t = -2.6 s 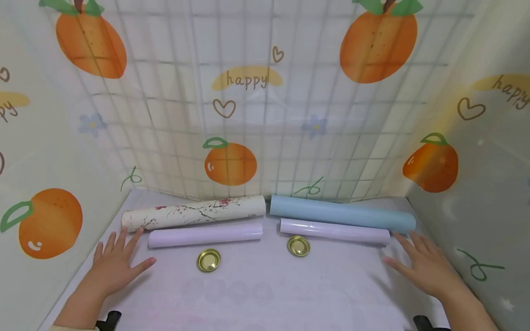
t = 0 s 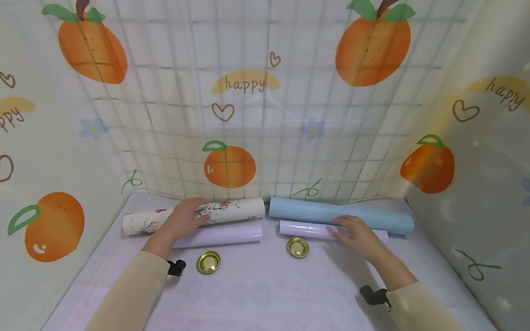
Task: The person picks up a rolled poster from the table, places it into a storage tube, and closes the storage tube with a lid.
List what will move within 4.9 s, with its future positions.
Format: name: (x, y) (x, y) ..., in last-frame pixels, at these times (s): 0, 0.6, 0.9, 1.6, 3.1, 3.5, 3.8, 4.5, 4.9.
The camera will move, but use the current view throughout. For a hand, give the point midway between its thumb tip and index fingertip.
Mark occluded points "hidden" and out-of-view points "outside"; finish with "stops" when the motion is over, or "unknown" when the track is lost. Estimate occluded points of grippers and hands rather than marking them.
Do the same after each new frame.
white floral storage tube: (195, 215) (195, 215) (195, 215) (195, 215) (195, 220) (191, 216) (187, 218) (183, 222) (184, 226)
lavender rolled poster: (332, 232) (332, 232) (332, 232) (332, 232) (339, 238) (342, 234) (342, 231) (342, 226) (340, 224)
left hand: (228, 206) (226, 205) (225, 207) (225, 210) (227, 215) (222, 211) (218, 212) (214, 217) (214, 221)

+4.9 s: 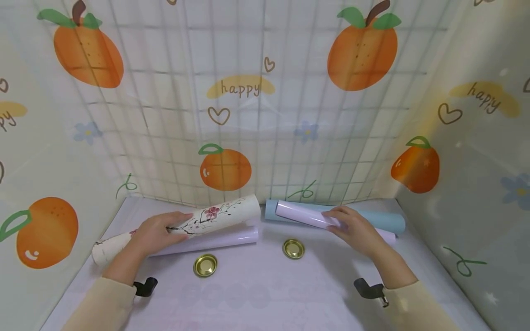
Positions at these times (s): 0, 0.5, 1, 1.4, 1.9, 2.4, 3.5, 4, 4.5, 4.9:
white floral storage tube: (181, 228) (185, 231) (188, 234) (189, 235) (191, 238) (195, 241) (198, 244) stops
lavender rolled poster: (335, 223) (332, 222) (328, 223) (325, 223) (321, 224) (315, 226) (302, 230) (297, 231) stops
left hand: (210, 223) (214, 228) (215, 230) (217, 232) (218, 235) (221, 238) (225, 241) stops
right hand: (339, 220) (337, 219) (333, 220) (330, 221) (327, 222) (324, 225) (311, 229) (307, 231) (306, 231) (310, 226)

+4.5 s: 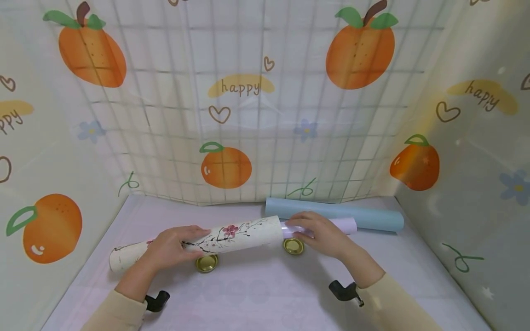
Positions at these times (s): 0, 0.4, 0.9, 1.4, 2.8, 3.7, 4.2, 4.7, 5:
lavender rolled poster: (295, 229) (293, 228) (292, 228) (292, 228) (285, 230) (273, 233) stops
right hand: (305, 228) (310, 223) (326, 219) (338, 218) (331, 223) (317, 224) (324, 220) (337, 216) (339, 217)

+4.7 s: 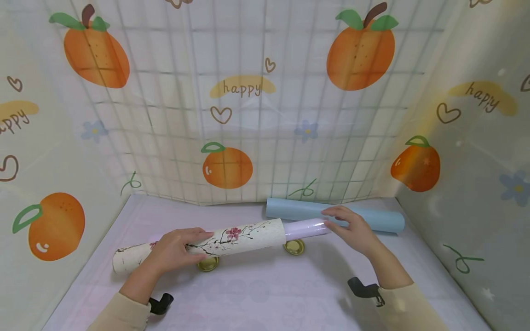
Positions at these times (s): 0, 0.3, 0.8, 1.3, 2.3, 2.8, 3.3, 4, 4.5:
lavender rolled poster: (272, 234) (272, 233) (270, 234) (262, 236) (247, 238) (241, 239) stops
right hand: (337, 216) (340, 217) (338, 219) (331, 222) (317, 226) (312, 229) (312, 225) (312, 222) (308, 226)

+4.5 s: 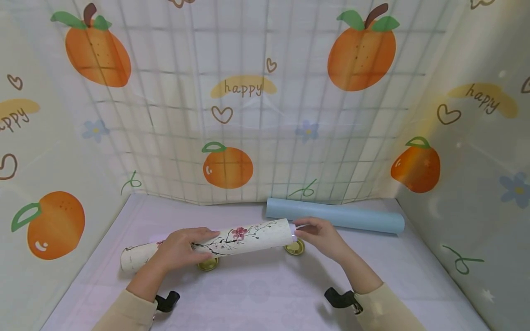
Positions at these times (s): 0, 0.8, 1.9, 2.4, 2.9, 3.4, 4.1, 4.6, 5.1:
round gold metal lid: (294, 246) (294, 246) (294, 246) (294, 246) (293, 245) (293, 244) (294, 244) (299, 240) (303, 234)
right hand: (309, 226) (305, 229) (314, 232) (310, 236) (307, 238) (306, 241) (306, 240) (310, 236) (314, 232)

